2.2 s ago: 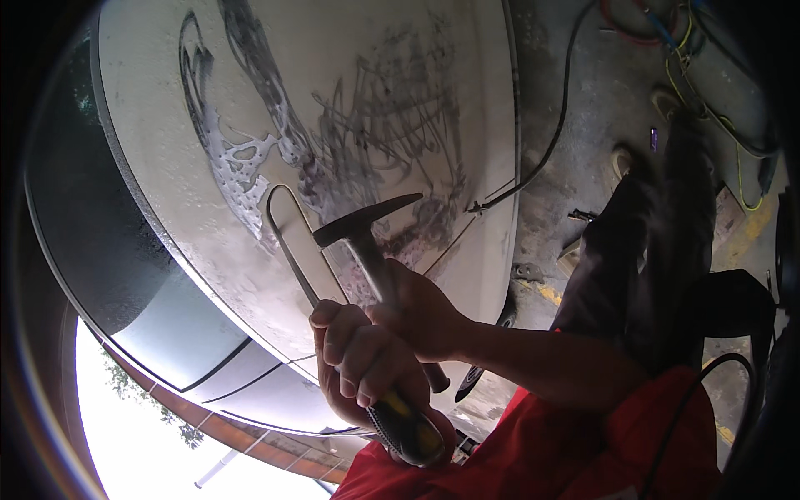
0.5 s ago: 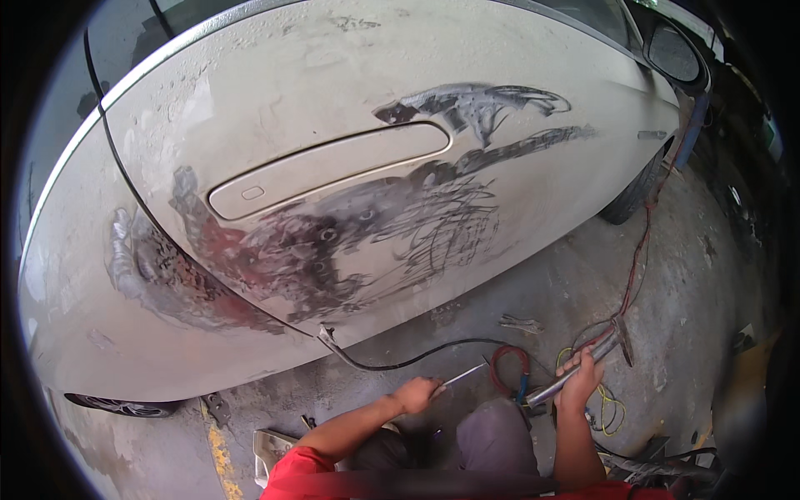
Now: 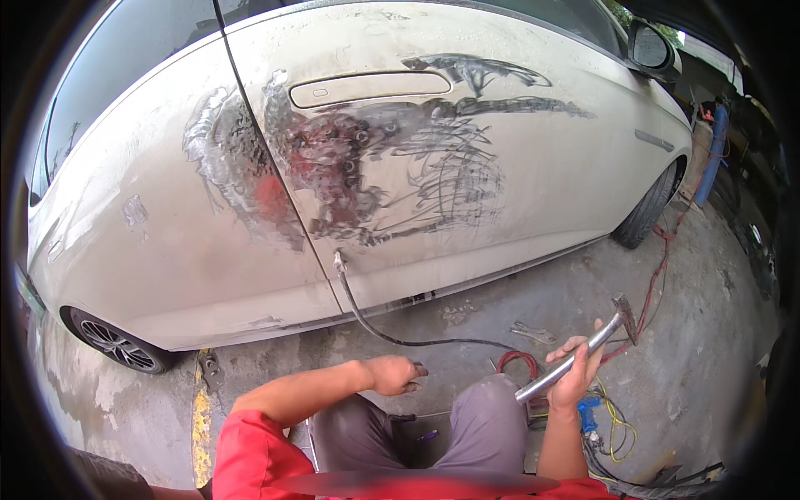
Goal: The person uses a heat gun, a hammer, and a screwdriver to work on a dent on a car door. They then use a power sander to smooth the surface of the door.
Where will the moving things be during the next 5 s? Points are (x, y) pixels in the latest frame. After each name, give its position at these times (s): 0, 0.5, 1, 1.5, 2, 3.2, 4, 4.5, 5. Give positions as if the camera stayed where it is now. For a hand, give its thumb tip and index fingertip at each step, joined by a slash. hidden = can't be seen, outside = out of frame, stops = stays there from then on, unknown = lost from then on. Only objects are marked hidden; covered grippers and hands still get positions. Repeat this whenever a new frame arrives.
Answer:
metal body hammer: (600, 337) (512, 139) (474, 88) (446, 64) (478, 59) (501, 86) (504, 77) (494, 90) (492, 105)
screwdriver with black and yellow handle: (410, 372) (420, 387) stops
left hand: (415, 387)/(420, 370) (301, 85)/(279, 47) (304, 86)/(280, 47) (304, 88)/(278, 49) (354, 74)/(325, 29) (358, 70)/(334, 22) unknown
right hand: (583, 341)/(587, 323) (504, 170)/(510, 174) (464, 109)/(479, 106) (446, 93)/(463, 94) (479, 84)/(495, 95) (492, 109)/(505, 117) (498, 98)/(512, 108) (499, 109)/(515, 117) (495, 122)/(509, 132)

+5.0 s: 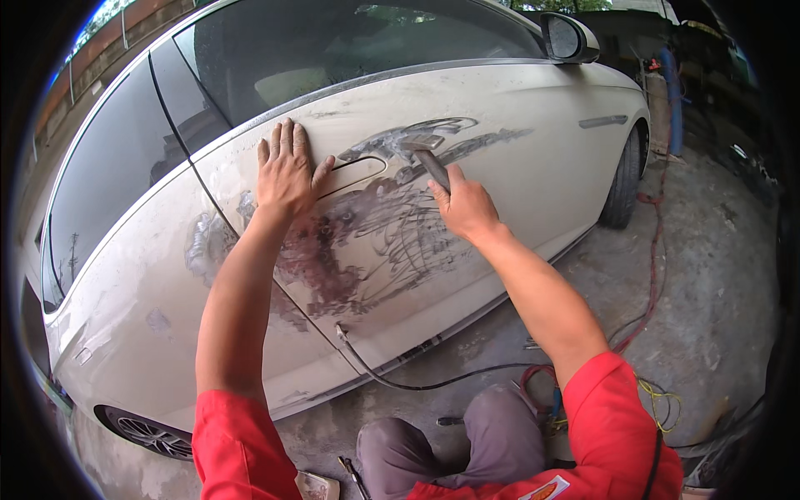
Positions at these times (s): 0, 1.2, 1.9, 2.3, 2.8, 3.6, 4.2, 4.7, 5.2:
metal body hammer: (430, 162) (375, 224) (294, 237) (282, 172) (287, 190) (258, 200) (281, 223) (282, 215) (262, 201)
left hand: (330, 158)/(295, 124) (294, 276)/(270, 237) (285, 280)/(269, 250) (270, 217)/(239, 185) (242, 211)/(222, 187) (246, 249)/(236, 238) (236, 260)/(219, 247) stops
right hand: (437, 178)/(453, 180) (369, 245)/(386, 245) (289, 254)/(314, 246) (281, 197)/(312, 201) (287, 201)/(321, 197) (258, 211)/(288, 197) (279, 237)/(307, 218) (274, 239)/(299, 222) (269, 223)/(298, 207)

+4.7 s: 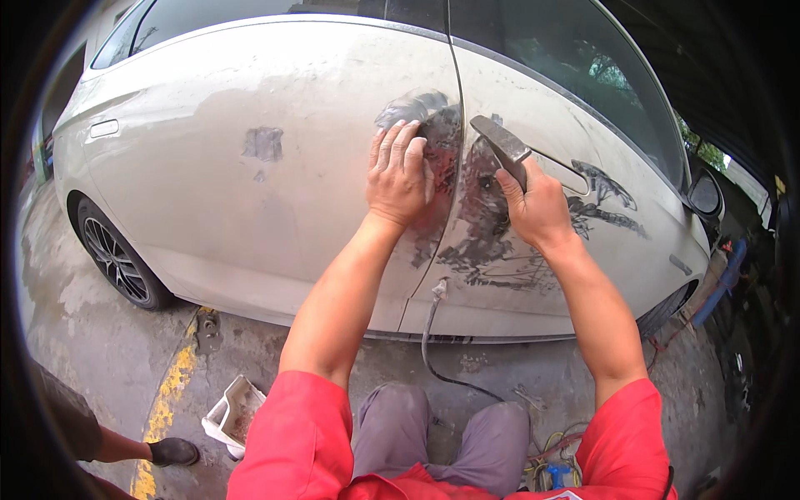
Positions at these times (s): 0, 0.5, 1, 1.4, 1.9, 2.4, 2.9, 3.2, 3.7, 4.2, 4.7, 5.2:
metal body hammer: (511, 162) (502, 136) (504, 167) (538, 338) (529, 440) (463, 245) (472, 229) (468, 240) (468, 234) (473, 205) (464, 251) (468, 230)
left hand: (421, 161)/(422, 139) (421, 161)/(421, 139) (423, 161)/(424, 140) (452, 209)/(469, 173) (413, 257)/(433, 220) (433, 134)/(439, 97) stops
right hand: (495, 175)/(513, 178) (500, 159)/(523, 167) (509, 178)/(526, 170) (537, 348)/(559, 342) (532, 447)/(539, 447) (487, 268)/(507, 255) (490, 259)/(512, 246) (490, 259)/(514, 244) (490, 248)/(517, 236) (491, 230)/(519, 220) (488, 255)/(515, 239) (492, 246)/(517, 233)

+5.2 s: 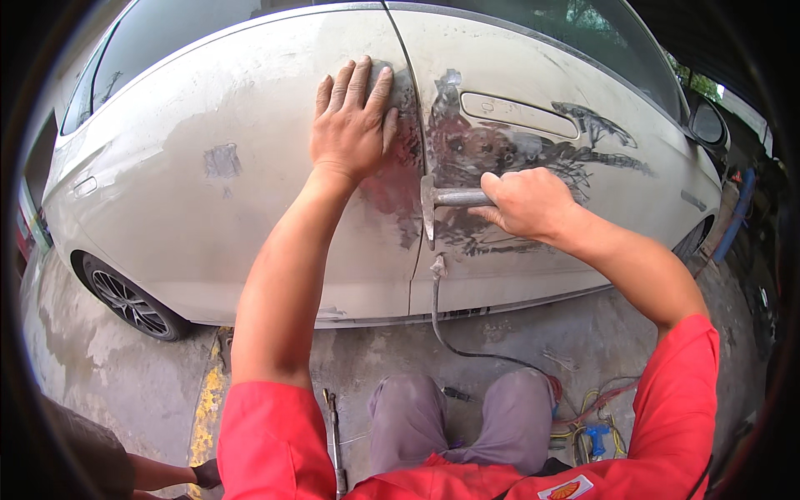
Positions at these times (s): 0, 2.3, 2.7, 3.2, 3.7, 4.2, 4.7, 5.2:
metal body hammer: (455, 197) outside stops
gray power sander with yellow cord: hidden outside outside outside (774, 208) (561, 294) (563, 297) (511, 274)
right hand: (479, 212)/(505, 193) outside outside outside unknown

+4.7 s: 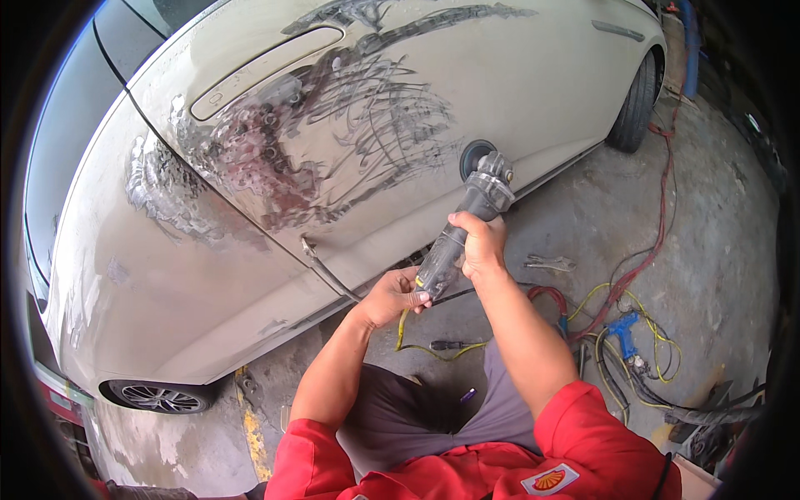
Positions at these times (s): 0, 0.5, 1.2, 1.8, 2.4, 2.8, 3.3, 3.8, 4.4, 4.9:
gray power sander with yellow cord: (472, 212) (404, 214) (387, 131) (391, 113) (309, 160) (307, 155) (294, 166) (274, 173) (259, 183) (253, 183)
left hand: (429, 299)/(437, 284) (425, 273)/(408, 254) (450, 199)/(433, 188) (436, 201)/(420, 191) (401, 219)/(391, 211) (384, 226)/(376, 217) (375, 235)/(367, 224) (354, 243)/(345, 229) (344, 252)/(340, 240) (338, 251)/(337, 241)
right hand: (455, 215)/(462, 213) (396, 236)/(407, 219) (386, 167)/(398, 138) (367, 161)/(384, 135) (325, 196)/(340, 154) (311, 199)/(333, 161) (300, 205)/(321, 164) (278, 215)/(299, 174) (270, 225)/(290, 187) (262, 226)/(282, 183)

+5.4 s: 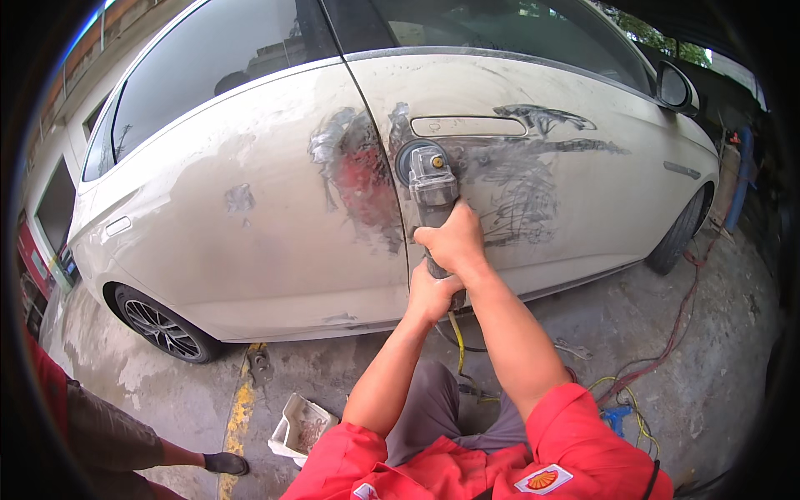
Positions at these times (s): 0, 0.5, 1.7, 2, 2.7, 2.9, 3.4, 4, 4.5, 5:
gray power sander with yellow cord: (435, 197) (465, 217) (423, 215) (440, 238) (397, 196) (382, 167) (380, 180) (384, 171) (383, 134) (367, 133)
left hand: (465, 278)/(457, 268) (478, 292)/(469, 281) (460, 290)/(457, 278) (464, 310)/(461, 297) (426, 273)/(429, 268) (404, 255)/(408, 253) (397, 265)/(396, 262) (400, 257)/(396, 256) (399, 221)/(399, 222) (391, 208)/(391, 211)
right hand: (423, 232)/(447, 212) (444, 247)/(463, 232) (422, 254)/(435, 226) (430, 274)/(443, 248) (384, 231)/(396, 215) (366, 207)/(377, 204) (364, 216)/(370, 215) (366, 207)/(371, 204) (364, 170)/(366, 170) (353, 158)/(359, 163)

